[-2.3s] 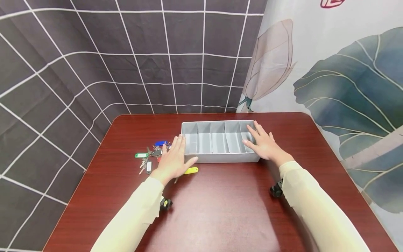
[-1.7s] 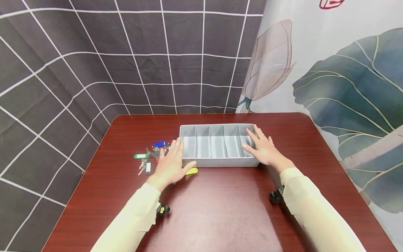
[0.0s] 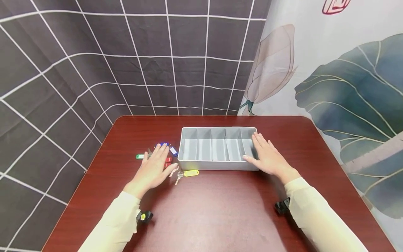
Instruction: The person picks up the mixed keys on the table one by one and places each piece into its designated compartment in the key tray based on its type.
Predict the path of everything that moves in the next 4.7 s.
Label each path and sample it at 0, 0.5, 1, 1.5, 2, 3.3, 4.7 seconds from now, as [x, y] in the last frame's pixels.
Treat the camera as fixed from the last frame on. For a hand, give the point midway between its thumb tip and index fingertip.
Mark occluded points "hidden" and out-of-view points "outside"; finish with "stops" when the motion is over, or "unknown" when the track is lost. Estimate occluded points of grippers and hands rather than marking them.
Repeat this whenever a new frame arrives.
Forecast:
left hand: [174, 157] [157, 164] [149, 169] [151, 165] [152, 166] [154, 177] [154, 171]

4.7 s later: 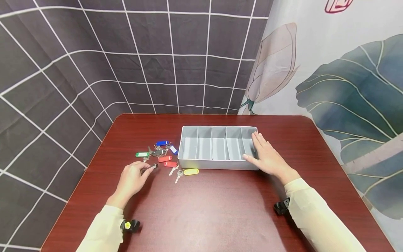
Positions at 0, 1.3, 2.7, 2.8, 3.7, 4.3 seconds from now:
key with black tag: [154, 167] [172, 149] [188, 148] stops
left hand: [154, 170] [172, 150] [189, 143] [190, 142] [193, 142] [194, 140]

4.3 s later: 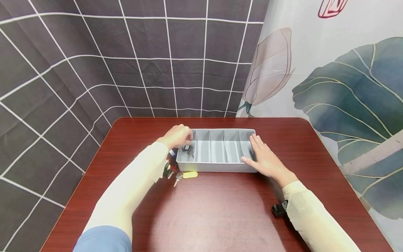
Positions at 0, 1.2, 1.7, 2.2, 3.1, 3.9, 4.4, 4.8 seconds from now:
left hand: [192, 143] [179, 136] [163, 143] [157, 151] [155, 156] stops

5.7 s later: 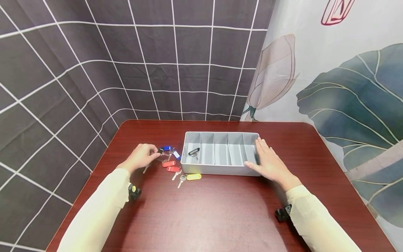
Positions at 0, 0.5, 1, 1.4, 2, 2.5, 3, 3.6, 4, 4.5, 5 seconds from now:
key with black tag: [160, 152] [156, 152] [157, 149] [160, 146] [167, 142] [178, 140] [185, 140] [190, 142] [191, 144] stops
left hand: [160, 156] [158, 155] [158, 153] [161, 150] [168, 146] [179, 142] [187, 142] [190, 145] [192, 147] [193, 149] [194, 150]

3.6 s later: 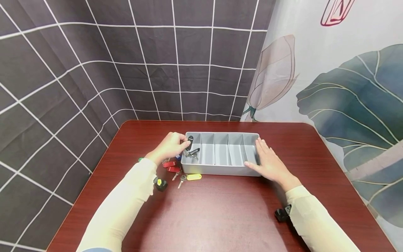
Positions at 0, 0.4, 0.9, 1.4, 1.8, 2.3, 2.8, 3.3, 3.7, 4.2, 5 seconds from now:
key with black tag: [190, 142] [192, 144] [192, 146] [193, 146] [193, 147] [194, 152] stops
left hand: [190, 146] [192, 148] [193, 149] [194, 150] [193, 149] [191, 145] [185, 143] [172, 145] [163, 147] [151, 151] [142, 158]

